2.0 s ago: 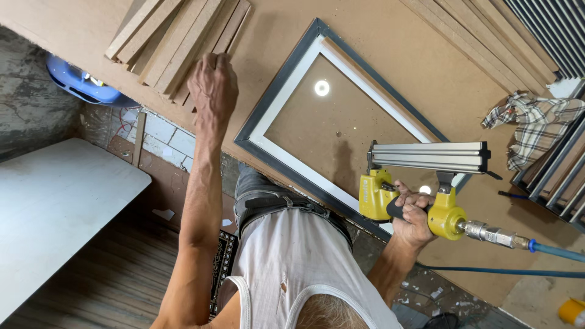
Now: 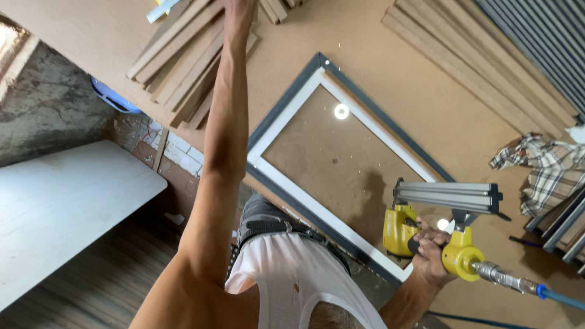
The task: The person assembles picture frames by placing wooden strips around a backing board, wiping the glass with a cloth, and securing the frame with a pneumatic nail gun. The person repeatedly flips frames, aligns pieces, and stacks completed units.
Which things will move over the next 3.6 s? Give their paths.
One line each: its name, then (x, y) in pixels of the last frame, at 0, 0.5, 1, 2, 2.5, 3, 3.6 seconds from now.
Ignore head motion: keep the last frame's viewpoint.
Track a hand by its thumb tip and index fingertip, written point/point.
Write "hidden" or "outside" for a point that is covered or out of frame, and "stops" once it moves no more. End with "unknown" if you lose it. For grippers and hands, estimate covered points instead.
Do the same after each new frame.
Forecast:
yellow pneumatic nail gun: (434, 228) (425, 224) (419, 185) (371, 107) (359, 128) (334, 147) (347, 156)
short wooden strip: hidden (291, 105) (295, 106) (292, 114) (290, 112) (285, 116) (286, 116)
right hand: (425, 244)/(437, 238) (422, 240)/(433, 236) (416, 205)/(423, 204) (377, 133)/(383, 129) (365, 153)/(373, 149) (340, 170)/(347, 170) (357, 183)/(361, 181)

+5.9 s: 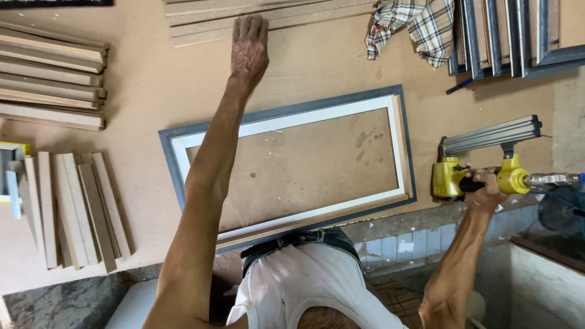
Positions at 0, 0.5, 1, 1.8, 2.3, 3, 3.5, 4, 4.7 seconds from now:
yellow pneumatic nail gun: (477, 166) (480, 171) (471, 179) (477, 169) (470, 160) (479, 167) (470, 182) (476, 172) (477, 178)
long wooden strip: (272, 25) (235, 52) (197, 80) (277, 119) (279, 113) (270, 120) (267, 122) (270, 122) (275, 126)
right hand: (484, 171)/(493, 167) (485, 179)/(497, 169) (477, 179)/(491, 171) (481, 172)/(491, 169) (491, 153)/(496, 154) (482, 172)/(499, 160) (479, 178)/(482, 178) (481, 177)/(484, 176) (485, 177)/(512, 164)

